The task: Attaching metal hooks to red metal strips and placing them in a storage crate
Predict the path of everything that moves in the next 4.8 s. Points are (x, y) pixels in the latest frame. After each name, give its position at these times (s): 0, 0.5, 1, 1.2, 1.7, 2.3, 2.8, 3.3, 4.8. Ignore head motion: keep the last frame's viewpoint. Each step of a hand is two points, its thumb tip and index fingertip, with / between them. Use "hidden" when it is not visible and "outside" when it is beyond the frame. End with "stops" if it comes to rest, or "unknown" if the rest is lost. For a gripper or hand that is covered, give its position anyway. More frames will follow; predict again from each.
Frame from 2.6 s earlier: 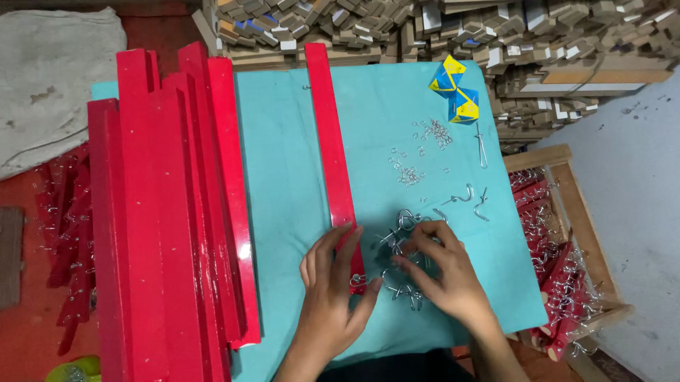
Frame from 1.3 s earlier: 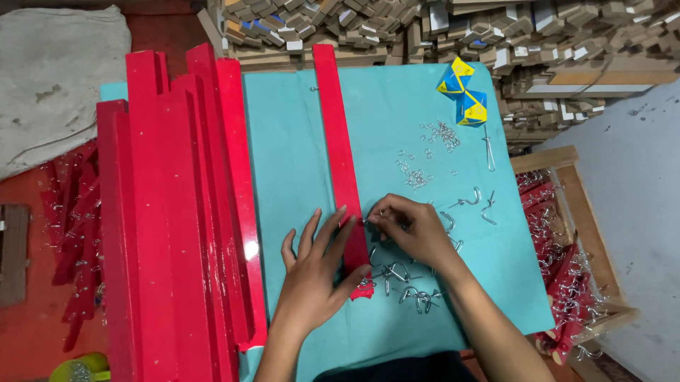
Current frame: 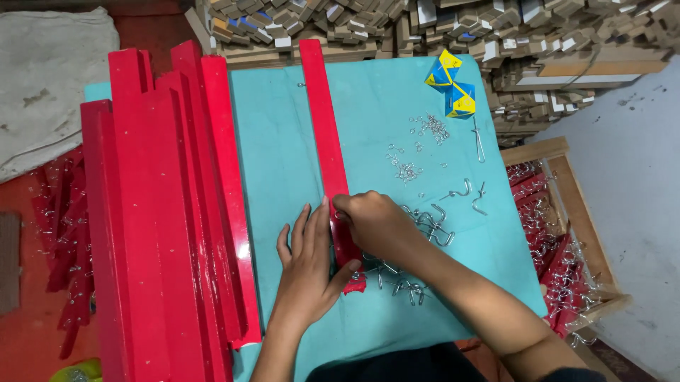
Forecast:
long red strip: (331, 162) (333, 167) (331, 166) (331, 166) (332, 167) (349, 197) (349, 196) (349, 196) (351, 205)
metal hook: hidden hidden (403, 239) (408, 223) (393, 195) (361, 171) (365, 171) (359, 181) (353, 190)
left hand: (360, 258)/(327, 205) (381, 291)/(330, 215) (377, 296)/(338, 212) (374, 296)/(339, 219) (360, 271)/(332, 217) (387, 305)/(352, 253) (386, 303)/(356, 253) (384, 302)/(355, 252) (357, 222)/(331, 171)
right hand: (358, 217)/(356, 223) (368, 255)/(372, 245) (404, 231)/(409, 234) (410, 216)/(424, 202) (384, 196)/(387, 187) (355, 176)/(359, 175) (361, 174)/(362, 174) (349, 183)/(353, 182) (390, 164)/(391, 151)

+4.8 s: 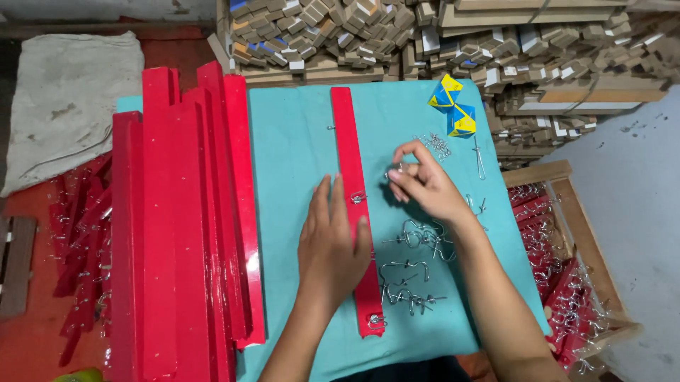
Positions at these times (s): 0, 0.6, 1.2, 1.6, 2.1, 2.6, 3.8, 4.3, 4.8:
metal hook: (398, 169) (366, 131) (354, 142) stops
metal hook: hidden hidden hidden hidden (382, 202) (368, 188) (357, 87) (347, 86) (358, 86)
left hand: (361, 227)/(337, 178) (381, 214)/(356, 163) (369, 215)/(346, 159) (372, 217)/(349, 158) (378, 210)/(374, 188) (354, 188)/(353, 213) (382, 214)/(351, 155) (365, 212)/(350, 153) (370, 219)/(344, 154)
right hand: (393, 175)/(395, 162) (364, 124)/(357, 131) (354, 161)/(358, 135) (397, 244)/(397, 239) (370, 211)/(369, 202) (372, 200)/(365, 176) (359, 80)/(360, 90) (348, 90)/(347, 93) (359, 66)/(361, 83)

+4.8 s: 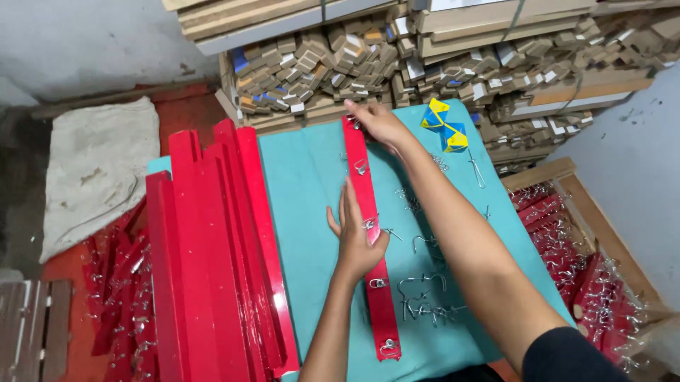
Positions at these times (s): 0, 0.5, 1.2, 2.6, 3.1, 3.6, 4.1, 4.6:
long red strip: (370, 233) (399, 221) (615, 287) (579, 270) (587, 264) hidden hidden hidden
metal hook: (353, 119) (407, 100) (407, 100) hidden hidden hidden hidden hidden
left hand: (380, 237)/(348, 181) (414, 238)/(382, 177) (679, 296)/(643, 220) (595, 283)/(572, 273) (599, 270)/(586, 252) (564, 247)/(563, 214) (317, 335)/(303, 310) (287, 338)/(262, 303)
right hand: (351, 101)/(356, 114) (409, 148)/(402, 152) (661, 239)/(650, 235) (596, 250)/(586, 259) (583, 251)/(582, 251) (596, 224)/(573, 214) (360, 317)/(348, 305) (282, 281)/(287, 280)

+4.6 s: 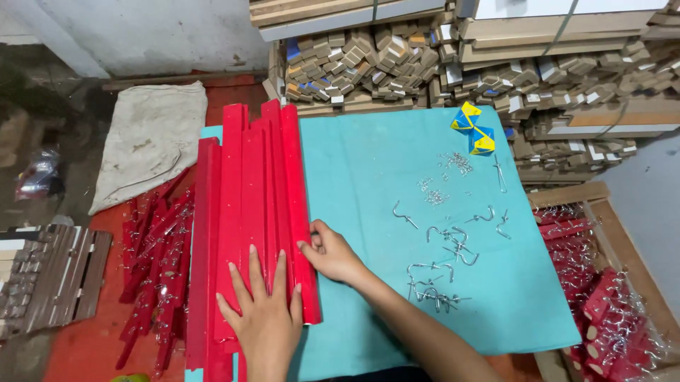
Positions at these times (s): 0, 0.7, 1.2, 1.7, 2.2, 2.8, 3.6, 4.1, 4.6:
long red strip: (301, 212) (384, 224) (372, 220) (376, 226) (382, 232) stops
left hand: (297, 290)/(280, 254) (377, 248)/(360, 228) (380, 240)/(364, 204) (381, 248)/(367, 205) (391, 251)/(372, 208) (385, 195)/(367, 161) stops
right hand: (299, 242)/(304, 242) (391, 248)/(376, 247) (401, 256)/(394, 236) (402, 233)/(387, 212) (440, 206)/(436, 193) (438, 196)/(437, 192) (376, 151)/(376, 145) (375, 152)/(377, 148) (370, 159)/(371, 135)

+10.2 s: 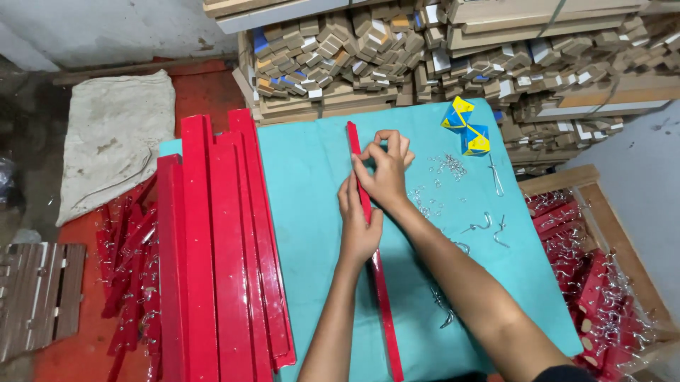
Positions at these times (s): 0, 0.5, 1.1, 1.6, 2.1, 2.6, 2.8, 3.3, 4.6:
long red strip: (375, 249) (374, 248) (374, 222) (377, 216) stops
small metal screw eye: hidden hidden (413, 195) (422, 207) (392, 285) stops
left hand: (375, 213)/(353, 172) (373, 213)/(355, 171) (371, 183)/(354, 148) (393, 260)/(374, 208) (408, 319)/(385, 254) (396, 320)/(385, 250) (401, 323)/(383, 252) (397, 322)/(382, 252) (407, 320)/(383, 254)
right hand: (353, 158)/(365, 163) (356, 160)/(357, 150) (415, 203)/(414, 191) (426, 209)/(425, 205) (396, 289)/(395, 286) (391, 292)/(397, 296) (389, 302)/(387, 285) (387, 291)/(397, 295) (397, 299)/(386, 283)

